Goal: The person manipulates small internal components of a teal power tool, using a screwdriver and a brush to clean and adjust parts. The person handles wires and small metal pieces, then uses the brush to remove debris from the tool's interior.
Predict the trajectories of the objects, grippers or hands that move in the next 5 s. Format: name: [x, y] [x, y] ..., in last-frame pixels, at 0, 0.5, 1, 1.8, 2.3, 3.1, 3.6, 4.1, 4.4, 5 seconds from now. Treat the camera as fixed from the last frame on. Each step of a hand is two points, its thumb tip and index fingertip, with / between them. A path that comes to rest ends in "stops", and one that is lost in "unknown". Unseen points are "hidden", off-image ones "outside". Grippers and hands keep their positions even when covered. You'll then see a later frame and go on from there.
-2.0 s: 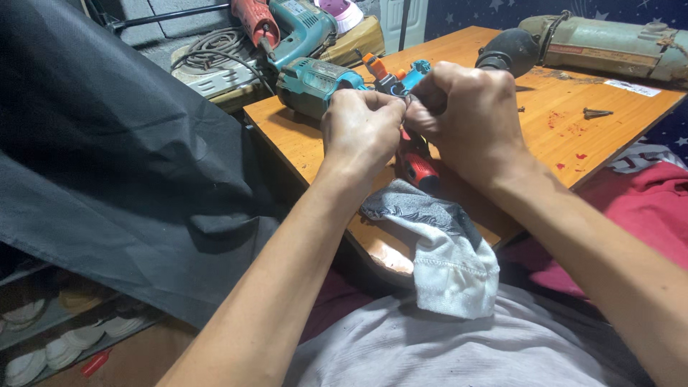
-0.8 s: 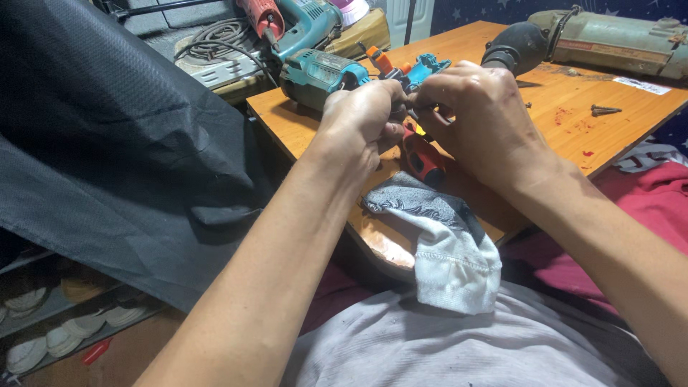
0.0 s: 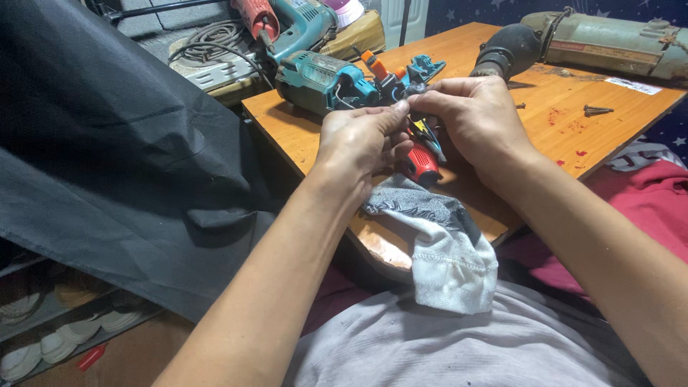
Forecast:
strip of black electrical tape: [414, 91] [410, 96] [409, 89] [401, 98] [406, 99] [404, 98] [407, 105] [393, 116] [387, 123] [400, 104]
left hand: [405, 101]/[404, 113] [396, 105]/[396, 107] [396, 97]/[399, 104] [395, 93]/[400, 85] [400, 93]/[397, 102] [401, 97]/[399, 122] [400, 105]/[407, 116] [400, 127]/[395, 126] [374, 138]/[380, 122] [378, 110]/[388, 99]
right hand: [417, 99]/[412, 107] [416, 99]/[413, 107] [412, 101]/[418, 93] [409, 92]/[414, 99] [412, 94]/[410, 100] [406, 95]/[414, 89] [412, 97]/[412, 89] [409, 105]/[407, 101] stops

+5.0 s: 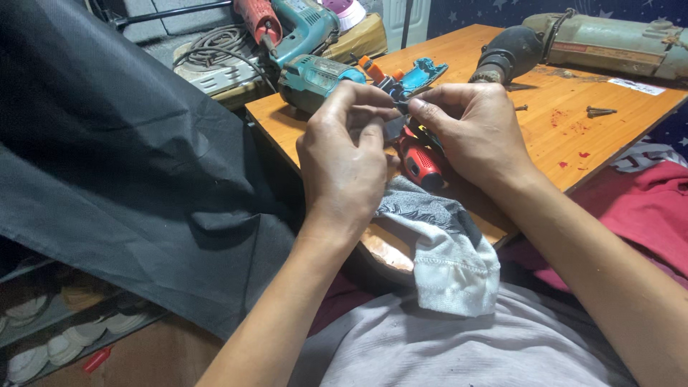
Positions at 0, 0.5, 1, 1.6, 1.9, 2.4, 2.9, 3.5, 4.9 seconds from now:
black and orange trigger switch with wires: [389, 86] [389, 92] [391, 91] [393, 91] [394, 91] [390, 94] [389, 94] [389, 91] [403, 78]
strip of black electrical tape: [400, 108] [396, 116] [405, 106] [416, 95] [421, 89] [422, 95] [427, 93] stops
left hand: [379, 114]/[388, 102] [395, 126]/[388, 123] [375, 107]/[402, 110] [441, 59]/[438, 18] [394, 108]/[405, 121] [405, 102]/[403, 108] [407, 104]/[406, 102] [403, 109]/[404, 104] [424, 99]/[420, 111]
right hand: [412, 106]/[409, 104] [413, 110]/[410, 107] [413, 120]/[410, 111] [410, 108]/[407, 117] [416, 97]/[414, 115] [415, 105]/[415, 109] [423, 99]/[419, 107] [420, 97]/[460, 79] [436, 86]/[436, 92]

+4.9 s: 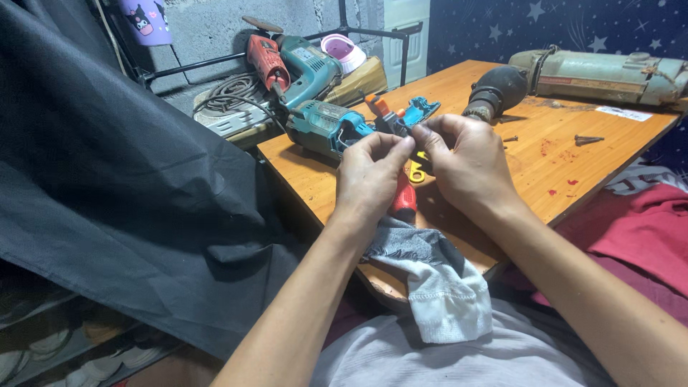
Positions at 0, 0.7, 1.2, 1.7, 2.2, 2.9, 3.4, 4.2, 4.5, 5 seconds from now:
black and orange trigger switch with wires: [391, 124] [388, 126] [387, 129] [386, 129] [384, 136] [380, 132] [385, 126] [379, 132] stops
strip of black electrical tape: [413, 133] [405, 146] [404, 150] [402, 150] [401, 156] [396, 157] [426, 130] [423, 134] [431, 127] [428, 131]
left hand: [410, 142]/[409, 151] [402, 147]/[406, 160] [399, 149]/[404, 160] [398, 150]/[404, 160] [399, 152]/[405, 164] [387, 145]/[398, 154] [394, 137]/[402, 145] [391, 143]/[392, 152] [395, 143]/[399, 149] [397, 145]/[402, 151]
right hand: [420, 130]/[422, 134] [413, 140]/[414, 140] [408, 142]/[409, 141] [408, 144]/[408, 140] [405, 151]/[405, 145] [404, 161]/[396, 141] [412, 136]/[408, 137] [409, 139]/[420, 138] [411, 134]/[419, 143] [407, 140]/[410, 145]

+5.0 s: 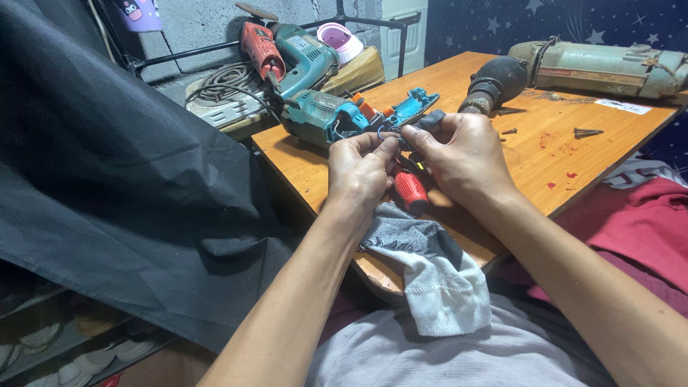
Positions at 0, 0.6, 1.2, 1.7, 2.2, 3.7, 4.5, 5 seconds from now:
strip of black electrical tape: [428, 121] [405, 129] [391, 129] [394, 144] [393, 139] [406, 125] [409, 128] [397, 133]
left hand: [395, 136]/[400, 142] [396, 134]/[396, 136] [392, 134]/[398, 133] [389, 143]/[386, 150] [391, 146]/[388, 151] [397, 125]/[399, 139] [396, 133]/[398, 143] [393, 133]/[389, 136]
right hand: [406, 131]/[409, 137] [404, 131]/[408, 131] [401, 136]/[399, 134] [400, 141]/[395, 130] [394, 135]/[397, 130] [410, 132]/[407, 136] [412, 135]/[428, 135] [401, 137]/[402, 134]

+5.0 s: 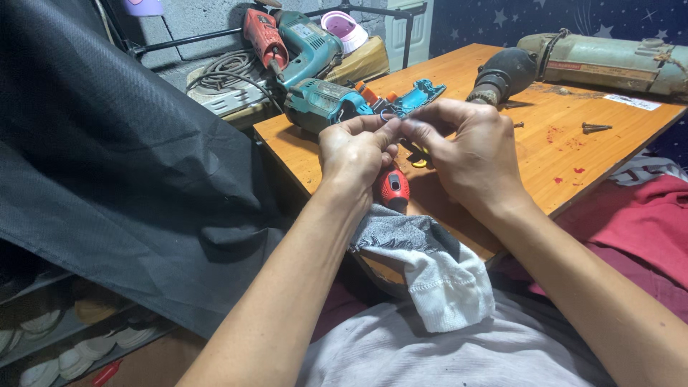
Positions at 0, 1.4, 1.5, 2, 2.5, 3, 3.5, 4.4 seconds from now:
left hand: [399, 120]/[395, 123] [407, 130]/[405, 141] [410, 131]/[408, 141] [401, 110]/[410, 126] [386, 103]/[402, 123] [400, 117]/[403, 128] [394, 115]/[394, 124] [397, 124]/[396, 129]
right hand: [408, 123]/[409, 121] [415, 122]/[414, 129] [413, 120]/[412, 125] [418, 120]/[413, 115] [413, 126]/[414, 127] [412, 123]/[411, 127] [410, 132]/[411, 129] [417, 128]/[429, 120]

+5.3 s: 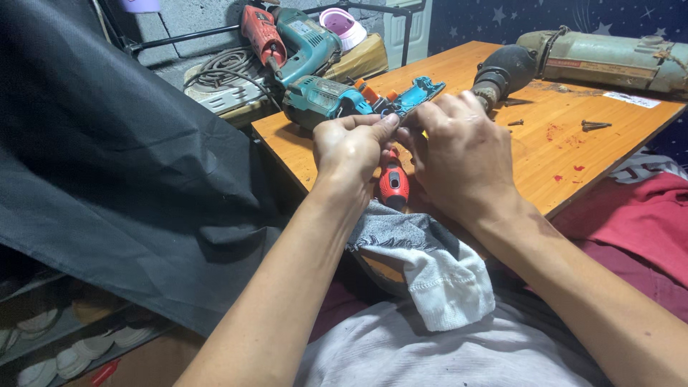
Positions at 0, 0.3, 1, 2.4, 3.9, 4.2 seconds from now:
left hand: [395, 116]/[388, 123] [401, 121]/[402, 126] [403, 132]/[402, 136] [400, 114]/[400, 131] [398, 117]/[405, 132] [389, 116]/[391, 128]
right hand: [403, 131]/[420, 127] [417, 118]/[421, 122] [405, 131]/[416, 123] [407, 128]/[409, 125] [411, 120]/[424, 119] [414, 127]/[414, 124]

